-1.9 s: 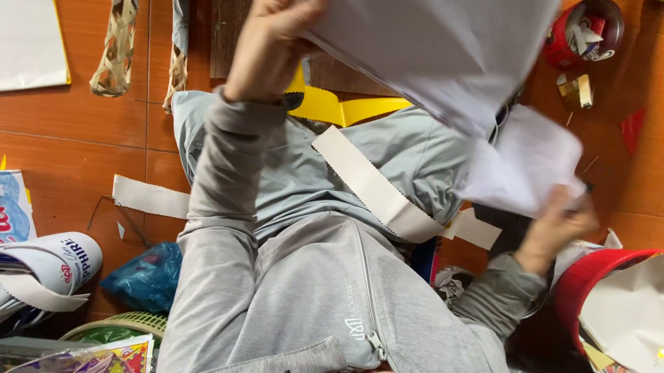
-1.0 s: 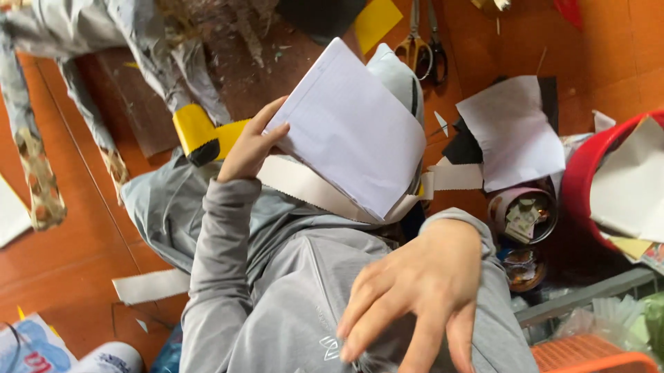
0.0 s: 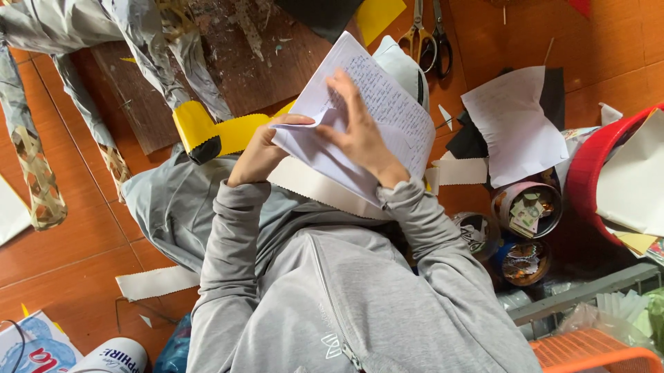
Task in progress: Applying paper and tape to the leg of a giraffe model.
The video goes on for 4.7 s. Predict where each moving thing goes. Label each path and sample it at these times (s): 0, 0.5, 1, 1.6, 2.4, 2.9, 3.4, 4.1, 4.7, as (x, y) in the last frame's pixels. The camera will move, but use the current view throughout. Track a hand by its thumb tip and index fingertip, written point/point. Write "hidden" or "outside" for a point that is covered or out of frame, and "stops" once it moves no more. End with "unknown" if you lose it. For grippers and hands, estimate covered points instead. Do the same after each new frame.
white lined notebook: (358, 122) (348, 132) (352, 133) (352, 134) (354, 132) (369, 137) (363, 135) (376, 136) (384, 135)
handwritten notebook page: hidden hidden hidden hidden (423, 126) (445, 81) (484, 147) stops
handwritten notebook page: hidden hidden hidden hidden hidden hidden (368, 87) (407, 63) (499, 65)
left hand: (303, 143)/(309, 123) (300, 154)/(309, 147) (300, 152)/(302, 122) (304, 157)/(311, 153) (305, 151)/(313, 146) (298, 151)/(302, 138) (293, 153)/(298, 151) (301, 151)/(297, 113) (297, 131)/(297, 103)
right hand: (314, 134)/(324, 89) (355, 96)/(372, 57) (375, 86)/(375, 60) (364, 94)/(374, 74) (361, 96)/(375, 80) (481, 65)/(489, 69) (396, 85)/(398, 63) (429, 54)/(435, 47) (431, 95)/(439, 69)

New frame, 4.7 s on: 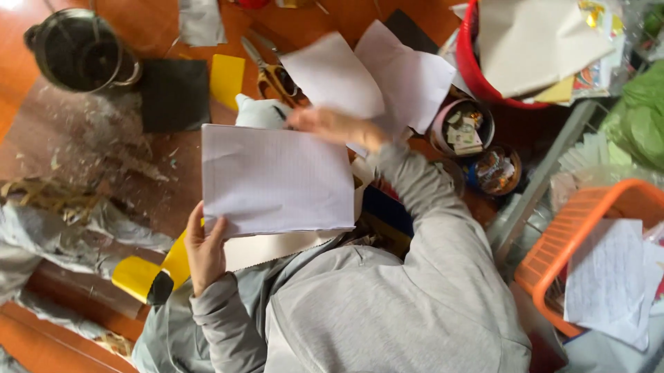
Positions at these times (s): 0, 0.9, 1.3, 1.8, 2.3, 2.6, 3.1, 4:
white lined notebook: (278, 179) (448, 52) (550, 53) stops
creased white paper sheet: (410, 78) (410, 78) (410, 78) (441, 62) (447, 26) outside (208, 143) (211, 170)
long yellow tape strip: (176, 261) (176, 261) (176, 261) (176, 261) (176, 261) (176, 261) (176, 261) (182, 248)
paper-covered bamboo giraffe model: (47, 233) (47, 233) (47, 233) (47, 233) (47, 233) (47, 233) (47, 233) (108, 242)
left hand: (222, 220)/(209, 200) (293, 243)/(292, 213) (399, 342)/(423, 345) (362, 246)/(396, 246) (262, 282)/(306, 283) (295, 251)/(309, 240) (204, 275)/(193, 273) (195, 273)/(204, 253)
right hand: (302, 120)/(295, 98) (458, 78)/(456, 71) (496, 47)/(482, 41) (395, 31)/(400, 23) outside (370, 37)/(364, 26) (190, 183)/(178, 185) (215, 255)/(180, 228)

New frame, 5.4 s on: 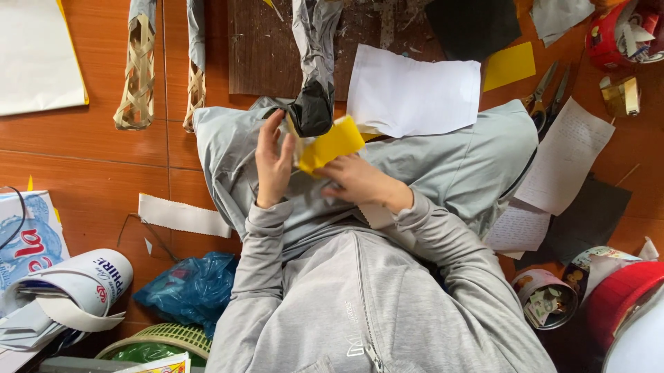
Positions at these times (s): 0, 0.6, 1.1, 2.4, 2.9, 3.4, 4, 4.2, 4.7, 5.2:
creased white paper sheet: (413, 93) (414, 87) (415, 93) (386, 227) (369, 174) (330, 42) (338, 29) (340, 38) (334, 49) (340, 51)
long yellow tape strip: (330, 145) (361, 123) stops
paper-covered bamboo giraffe model: (313, 41) (313, 41) (313, 41) (313, 41) (313, 41) (313, 41) (313, 41) (313, 41) (313, 41) outside
left hand: (287, 133)/(280, 113) (278, 141)/(277, 129) (343, 172)/(337, 149) (324, 194)/(324, 192) (328, 168)/(309, 136) (281, 30)/outside (291, 16)/outside (301, 19)/outside (316, 38)/outside (324, 37)/outside
right hand: (328, 195)/(316, 172) (409, 118)/(408, 111) (492, 140)/(492, 135) (450, 180)/(452, 168) (408, 147)/(406, 138) (384, 4)/(372, 27) outside/(381, 25) (388, 11)/(380, 38) (372, 23)/(370, 50) (373, 20)/(370, 42)

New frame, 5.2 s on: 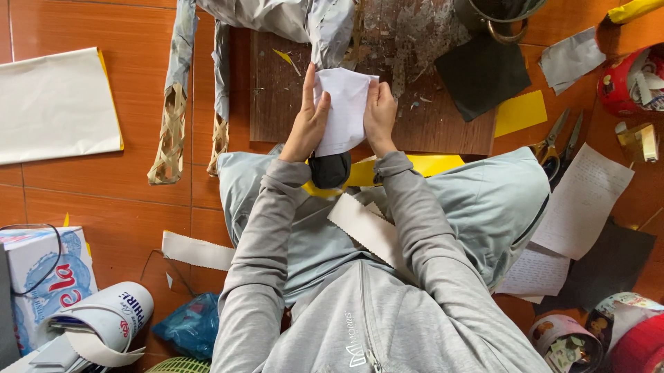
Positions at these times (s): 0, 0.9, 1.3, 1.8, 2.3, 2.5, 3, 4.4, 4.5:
creased white paper sheet: (342, 109) (325, 106) (315, 114) (310, 117) (323, 118) (324, 118) (321, 112) (325, 100) (324, 101)
paper-covered bamboo giraffe model: (327, 26) (327, 39) (323, 44) (325, 48) (325, 48) (327, 49) (328, 61) (332, 73) (331, 69)
left hand: (328, 97)/(311, 65) (300, 95)/(311, 78) (315, 105)/(307, 87) (303, 122)/(301, 102) (319, 108)/(309, 79) (327, 112)/(314, 76) (340, 131)/(305, 92) (343, 131)/(324, 111) (344, 132)/(324, 110)
right hand: (372, 80)/(371, 97) (314, 85)/(341, 73) (320, 84)/(306, 88) (321, 87)/(309, 89) (321, 87)/(311, 84) (327, 84)/(312, 81) (315, 78)/(307, 87) (325, 205)/(333, 195) (322, 207)/(331, 202)

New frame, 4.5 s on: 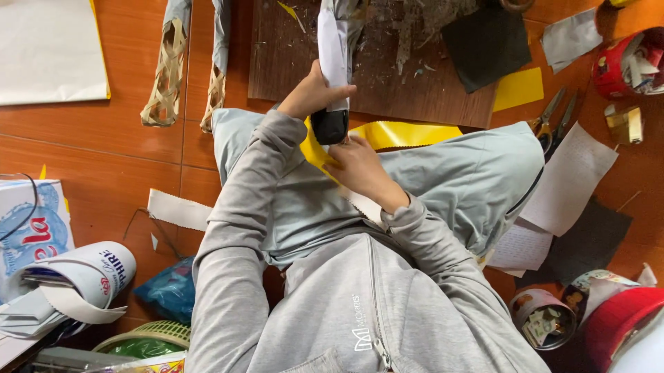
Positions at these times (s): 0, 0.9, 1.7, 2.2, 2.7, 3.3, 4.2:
long yellow tape strip: (379, 135) (352, 111) (393, 112) (357, 105) (364, 104) stops
paper-covered bamboo giraffe model: (342, 16) (331, 22) (336, 28) (338, 32) (338, 33) (343, 33) (343, 40)
left hand: (352, 87)/(331, 63) (337, 80)/(338, 70) (345, 85)/(320, 45) (325, 111)/(318, 95) (343, 107)/(339, 92) (344, 108)/(340, 93) (296, 93)/(299, 73)
right hand: (325, 166)/(335, 161) (369, 101)/(369, 102) (327, 62)/(363, 25) (332, 50)/(354, 22) (339, 54)/(349, 26) (370, 59)/(369, 51) (328, 91)/(326, 81)

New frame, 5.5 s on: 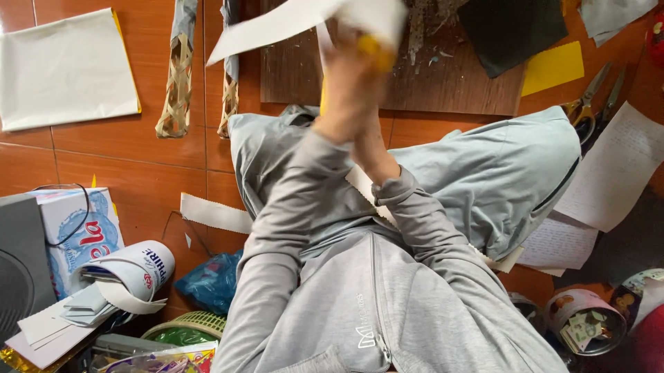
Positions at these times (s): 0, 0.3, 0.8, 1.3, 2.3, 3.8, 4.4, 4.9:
creased white paper sheet: hidden (331, 48) (335, 56) (329, 56) (313, 34) (320, 41) (323, 46) (321, 33)
long yellow tape strip: (358, 26) (422, 80) (386, 93) (390, 94) outside (324, 100) (322, 105) (353, 53)
paper-covered bamboo giraffe model: (327, 41) (335, 13) (345, 15) (341, 23) outside (335, 9) outside (335, 1)
left hand: (369, 62)/(382, 39) (397, 109)/(390, 57) (355, 109)/(339, 88) (350, 113)/(327, 87) (344, 31)/(348, 12) (339, 100)/(311, 60) outside (315, 52)/(299, 29)
right hand: (339, 108)/(361, 75) (361, 98)/(359, 98) (363, 101)/(359, 104) (321, 79)/(322, 80) (321, 101)/(342, 63) (320, 57)/(314, 62) (315, 66)/(318, 53) (359, 49)/(349, 44)

